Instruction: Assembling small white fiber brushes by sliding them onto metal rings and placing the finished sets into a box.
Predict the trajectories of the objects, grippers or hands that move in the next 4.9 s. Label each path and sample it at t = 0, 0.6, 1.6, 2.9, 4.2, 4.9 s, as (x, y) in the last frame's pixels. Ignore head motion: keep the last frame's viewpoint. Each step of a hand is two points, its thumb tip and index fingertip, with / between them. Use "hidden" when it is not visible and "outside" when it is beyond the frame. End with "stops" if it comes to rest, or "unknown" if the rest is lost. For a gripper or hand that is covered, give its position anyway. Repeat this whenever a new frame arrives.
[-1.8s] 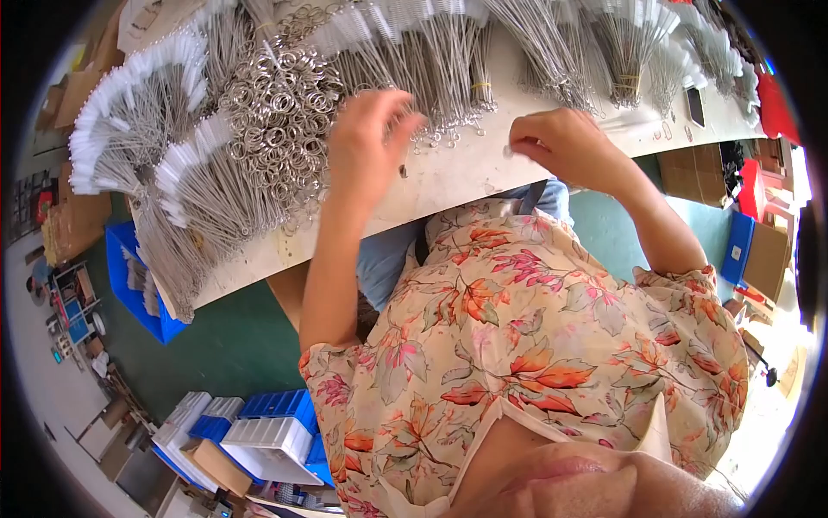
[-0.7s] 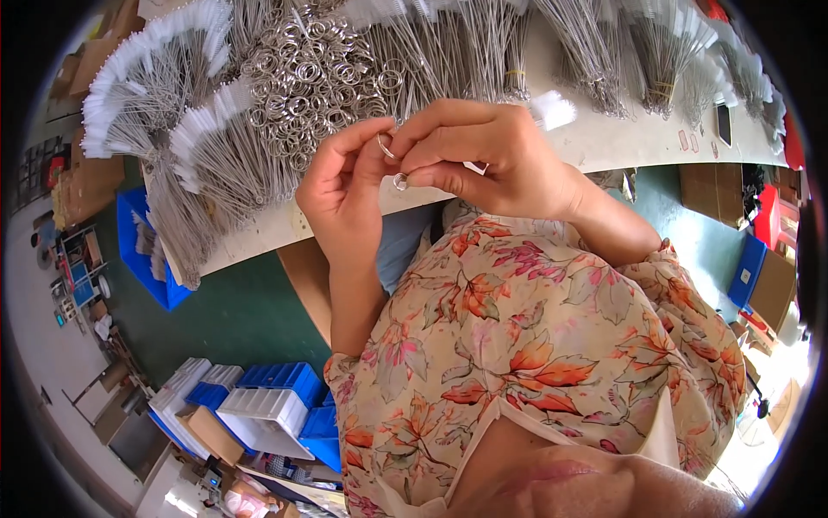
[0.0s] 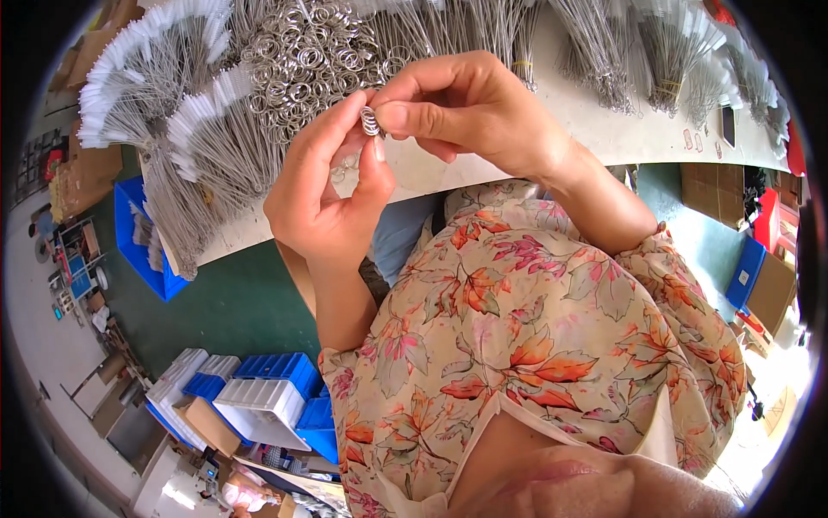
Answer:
bunch of white wire brushes: (373, 124) (525, 133) (496, 129) stops
metal ring: (369, 119) (410, 142) (442, 164) stops
bunch of thin white wire brushes: hidden hidden hidden hidden (216, 110) (402, 166)
left hand: (368, 139)/(350, 98) (390, 139)/(394, 113) (327, 56)/(319, 61) (166, 210)/(162, 212) (196, 121)/(213, 107) (416, 54)/(399, 29)
right hand: (387, 119)/(374, 126) (435, 152)/(433, 145) (417, 13)/(427, 9) (608, 7)/(609, 11) unknown

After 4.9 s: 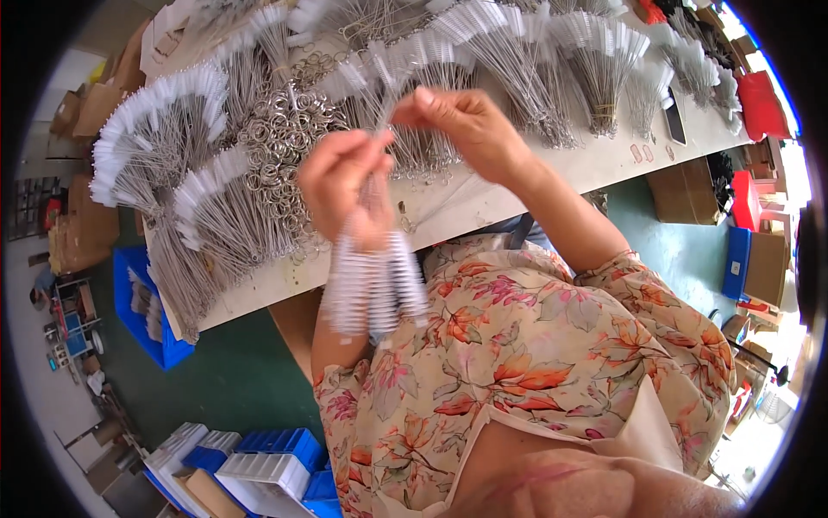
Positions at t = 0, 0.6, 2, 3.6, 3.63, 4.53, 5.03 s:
bunch of white wire brushes: (453, 194) (453, 194) (375, 230) (365, 228) (358, 225) (286, 249) (320, 362)
metal ring: (409, 229) hidden (377, 230) (346, 220) (340, 219) (243, 256) hidden
bunch of thin white wire brushes: (374, 240) (415, 215) (395, 244) (383, 243) (371, 237) (275, 290) (315, 369)
left hand: (376, 150)/(362, 133) (416, 214)/(393, 110) (363, 235)/(366, 220) (340, 208)/(331, 184) (330, 206)/(326, 186) (209, 290)/(221, 269) (330, 325)/(332, 325)
right hand: (416, 103)/(393, 118) (390, 209)/(384, 211) (401, 244)/(396, 236) (367, 211)/(361, 207) (367, 212)/(361, 209) (277, 271)/(270, 258) (352, 279)/(346, 276)

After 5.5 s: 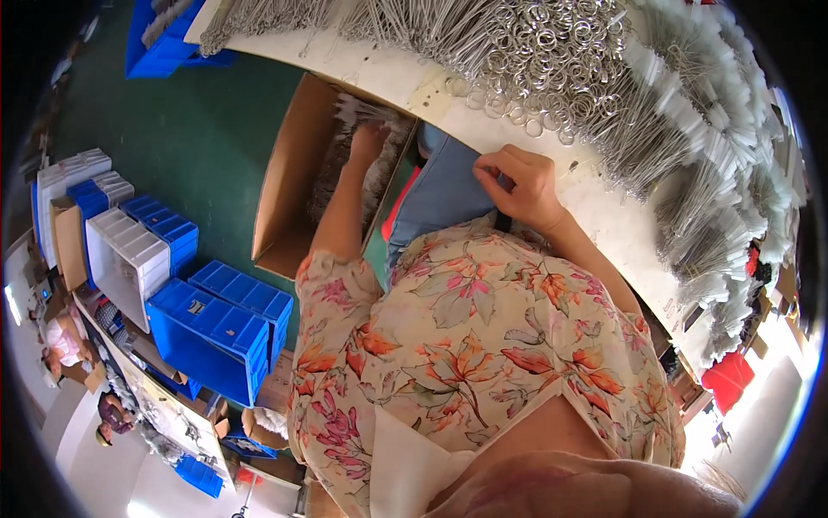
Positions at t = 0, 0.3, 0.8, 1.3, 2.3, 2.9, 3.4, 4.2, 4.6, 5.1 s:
bunch of white wire brushes: hidden hidden hidden hidden hidden outside (581, 17) (633, 297) (669, 281) (663, 287)
left hand: (386, 128)/(381, 121) (245, 104)/(243, 97) unknown
right hand: (487, 172)/(487, 169) (489, 177)/(492, 175) (727, 99)/(725, 93) (730, 58)/(722, 67) (740, 186)/(743, 191) (754, 151)/(752, 155) unknown

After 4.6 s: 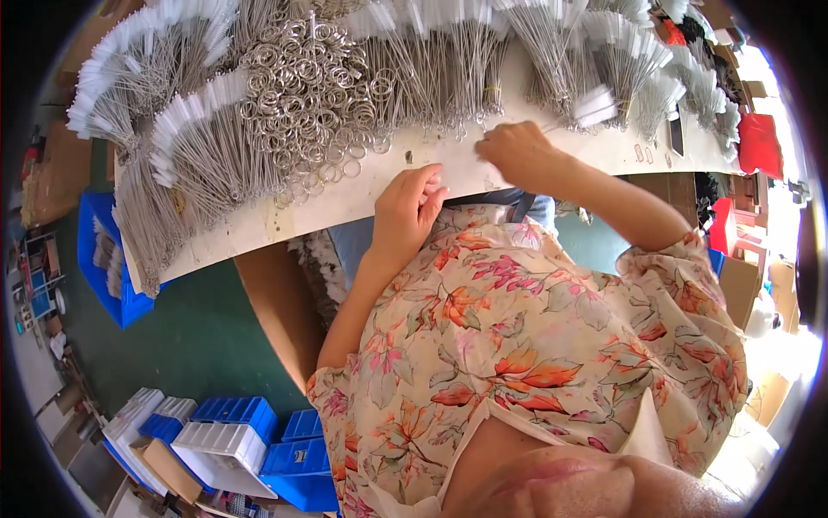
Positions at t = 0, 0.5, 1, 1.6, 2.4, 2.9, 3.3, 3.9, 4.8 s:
bunch of white wire brushes: (559, 122) (562, 135) (421, 108) (517, 106) (371, 126) (478, 144) (466, 158) stops
metal ring: hidden hidden (408, 88) (392, 125) (371, 116) (389, 176) (404, 191) stops
left hand: (443, 189)/(439, 170) (405, 78)/(399, 72) (386, 97)/(400, 89) (386, 135)/(383, 98) (365, 140)/(356, 97) (290, 158)/(292, 135) (165, 190)/(159, 200) (144, 184)/(141, 191) (171, 114)/(171, 108)
right hand: (494, 160)/(490, 159) (492, 149)/(496, 146) (443, 94)/(427, 98) (418, 158)/(416, 143) (392, 112)/(377, 123) (405, 172)/(405, 169) (420, 74)/(422, 68) outside (612, 20)/(607, 24)

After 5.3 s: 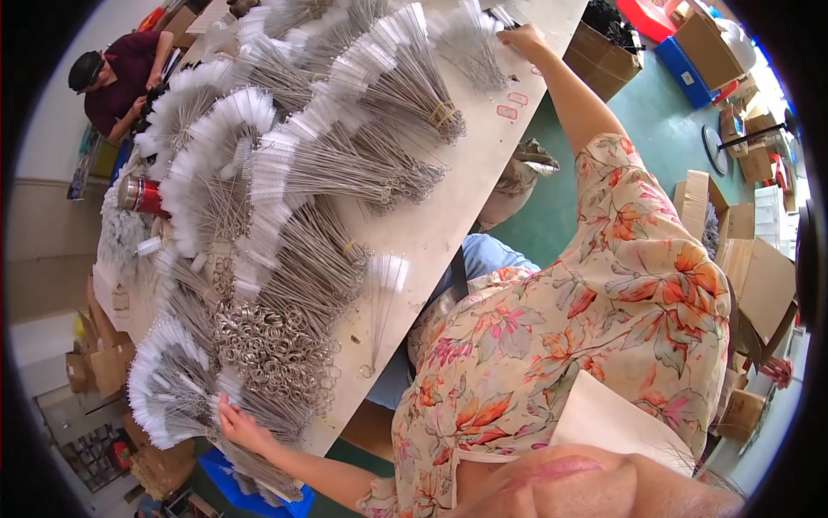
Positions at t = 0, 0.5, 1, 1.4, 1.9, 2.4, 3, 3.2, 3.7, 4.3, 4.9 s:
bunch of white wire brushes: (383, 304) (383, 304) hidden hidden hidden (381, 297) (329, 367) (328, 366) (307, 369) (296, 366) (284, 378)
metal ring: (366, 372) (366, 372) hidden hidden hidden (359, 359) (318, 379) (317, 378) (282, 393) (270, 383) (266, 401)
bunch of thin white wire brushes: (224, 399) (234, 394) (249, 321) (361, 312) (356, 345) (452, 199) (359, 359) (359, 359) (293, 378) (291, 373) (280, 390)
left hand: (218, 405)/(221, 394) (231, 397)/(234, 383) (281, 300)/(271, 294) (326, 318)/(308, 314) (348, 359)/(327, 349) (363, 360)/(359, 362) (318, 378)/(309, 366) (319, 376)/(307, 363) (293, 383)/(266, 374) (273, 378)/(268, 369) (260, 392)/(262, 378)
right hand: (498, 35)/(511, 40) outside (276, 318)/(256, 300) (298, 268)/(294, 284) (340, 352)/(353, 355) (419, 254)/(416, 258) (349, 364)/(351, 365) (347, 362)/(351, 365) (293, 376)/(289, 372) (291, 365)/(292, 362) (288, 382)/(286, 379)

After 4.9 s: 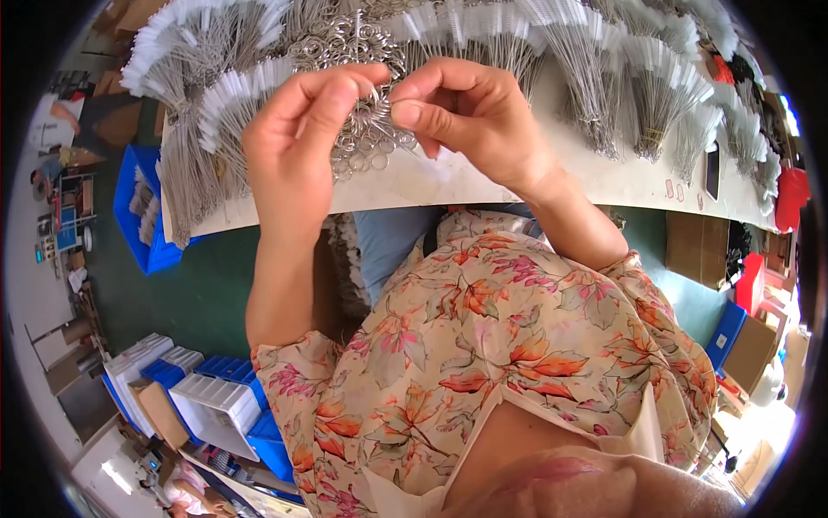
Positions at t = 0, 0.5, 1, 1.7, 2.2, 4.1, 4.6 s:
bunch of white wire brushes: (371, 114) (278, 279) (317, 224) hidden hidden hidden hidden
metal ring: (373, 97) (287, 258) hidden hidden hidden hidden hidden
bunch of thin white wire brushes: (371, 114) (278, 279) (317, 224) hidden hidden hidden hidden
bunch of white wire brushes: hidden hidden hidden hidden (290, 21) (243, 116) (269, 140)
left hand: (353, 88)/(368, 82) (269, 249)/(282, 248) (351, 208)/(349, 202) (350, 68)/(334, 70) (313, 38)/(317, 43) (229, 140)/(255, 125) (259, 162)/(285, 150)
right hand: (395, 116)/(390, 113) (400, 163)/(392, 154) (456, 176)/(450, 171) (468, 104)/(461, 98) outside outside outside

